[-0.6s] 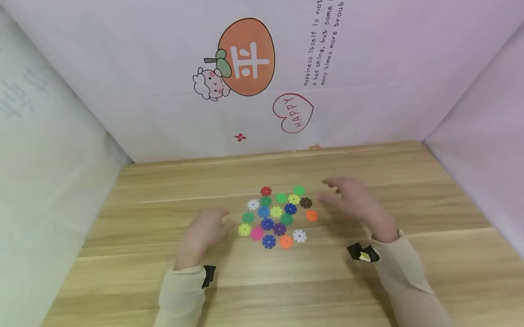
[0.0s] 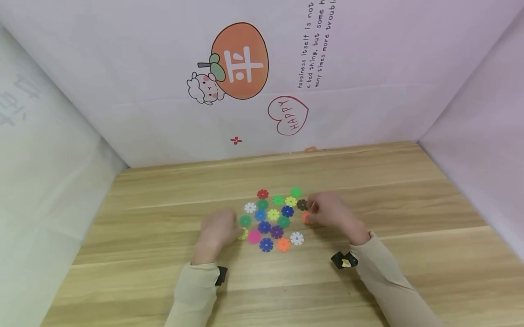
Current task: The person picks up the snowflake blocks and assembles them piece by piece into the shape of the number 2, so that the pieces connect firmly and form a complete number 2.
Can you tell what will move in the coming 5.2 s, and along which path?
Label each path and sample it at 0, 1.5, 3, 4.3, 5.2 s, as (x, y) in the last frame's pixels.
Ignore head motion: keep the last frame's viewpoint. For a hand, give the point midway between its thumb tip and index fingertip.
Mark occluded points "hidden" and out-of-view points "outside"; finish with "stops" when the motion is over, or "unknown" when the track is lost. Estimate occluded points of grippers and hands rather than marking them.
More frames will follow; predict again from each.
yellow snowflake block: (243, 234) (260, 209) (268, 211) (260, 215) (260, 216)
orange snowflake block: (307, 218) (289, 203) (277, 206) (272, 210) (270, 210)
left hand: (244, 230) (263, 207) (271, 207) (278, 211) (275, 211)
right hand: (311, 215) (294, 205) (284, 210) (284, 210) (299, 234)

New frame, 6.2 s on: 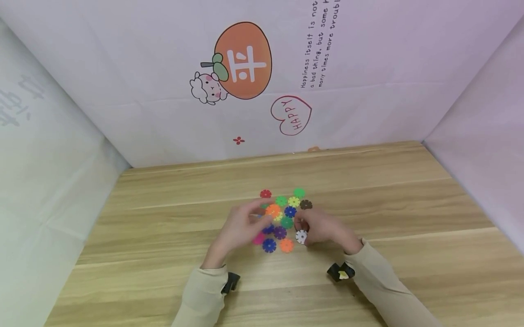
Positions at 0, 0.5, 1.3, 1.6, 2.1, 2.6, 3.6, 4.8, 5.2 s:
white snowflake block: (300, 236) (296, 230) (286, 214) (286, 214) (284, 214) (285, 215) (281, 214) (277, 215) (275, 215)
right hand: (308, 238) (301, 230) (289, 216) (289, 216) (287, 217) (288, 218) (288, 214) (294, 203) (308, 200)

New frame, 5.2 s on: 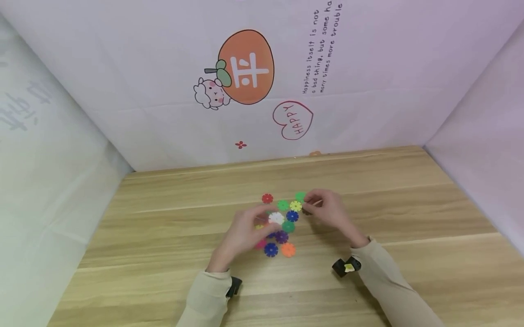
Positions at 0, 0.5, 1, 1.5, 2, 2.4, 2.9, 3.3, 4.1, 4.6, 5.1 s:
yellow snowflake block: (260, 227) (259, 230) (263, 239) (262, 237) (262, 238) (264, 238) (264, 238) (265, 238) (267, 236) (265, 246) (262, 247)
brown snowflake block: (307, 209) (307, 209) (308, 210) (289, 210) (285, 215) (286, 215) (286, 214) (288, 213) (286, 209) (281, 216) (280, 217)
right hand: (309, 204) (312, 208) (313, 211) (297, 210) (291, 216) (291, 219) (291, 217) (291, 214) (289, 211) (286, 219) (286, 218)

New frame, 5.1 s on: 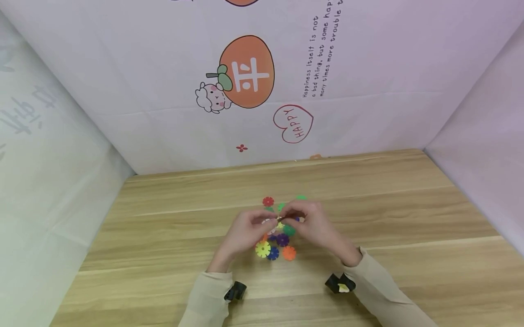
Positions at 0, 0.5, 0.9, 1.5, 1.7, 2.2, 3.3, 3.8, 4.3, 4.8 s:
yellow snowflake block: (263, 249) (259, 248) (258, 249) (258, 249) (258, 250) (256, 248) (253, 247) (255, 247) (251, 245) (257, 246)
white snowflake block: (269, 224) (263, 224) stops
blue snowflake block: (292, 221) (292, 221) (291, 219) (292, 218) (292, 218) (283, 216) stops
right hand: (286, 220) (294, 219) (295, 219) (297, 220) (297, 218) (290, 213) stops

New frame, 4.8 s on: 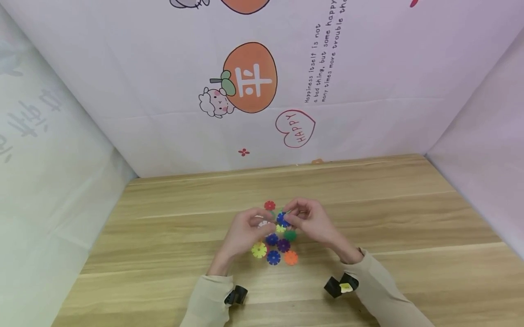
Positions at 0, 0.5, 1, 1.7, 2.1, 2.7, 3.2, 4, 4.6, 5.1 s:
yellow snowflake block: (259, 250) (270, 261) (266, 258) (269, 260) (270, 260) (269, 259) (273, 257) (275, 260) (270, 263) (270, 264)
white snowflake block: (263, 225) (270, 236) (266, 237) (266, 239) (266, 239) (265, 239) (264, 238) (265, 240) stops
blue snowflake block: (282, 219) (281, 220) (276, 217) (275, 218) (275, 218) (274, 217) (270, 215) (271, 219) stops
dark green snowflake block: (290, 235) (290, 235) (290, 235) (289, 234) (289, 234) (290, 233) (285, 219) (284, 214) (284, 218) (282, 218)
right hand: (289, 216) (286, 215) (291, 220) (292, 233) (293, 236) (295, 230) (293, 218) (291, 216) stops

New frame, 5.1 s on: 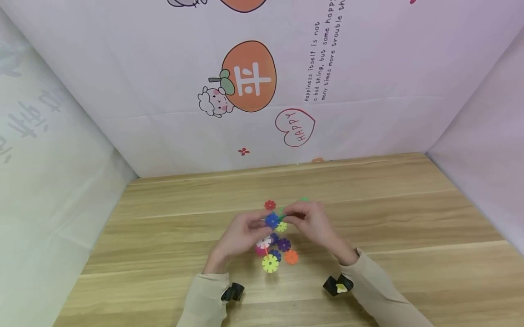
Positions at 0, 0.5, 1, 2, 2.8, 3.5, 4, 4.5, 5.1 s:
orange snowflake block: (266, 253) (269, 251) (267, 260) (264, 259) stops
white snowflake block: (264, 242) (265, 239) (262, 248) (258, 249) (257, 250) stops
blue snowflake block: (273, 221) (274, 220) (271, 230) (263, 230) (264, 231) (263, 231) (264, 233) (265, 234) (267, 235)
dark green snowflake block: (282, 217) (281, 216) (277, 220) (271, 219) (271, 219) (271, 219) (272, 220) (272, 223) (274, 224)
purple snowflake block: (283, 244) (283, 244) (283, 244) (283, 244) (284, 243) (286, 242) (287, 229) (285, 221) (283, 223)
right hand: (288, 218) (288, 216) (283, 221) (289, 241) (289, 245) (291, 240) (293, 228) (292, 218) (289, 220)

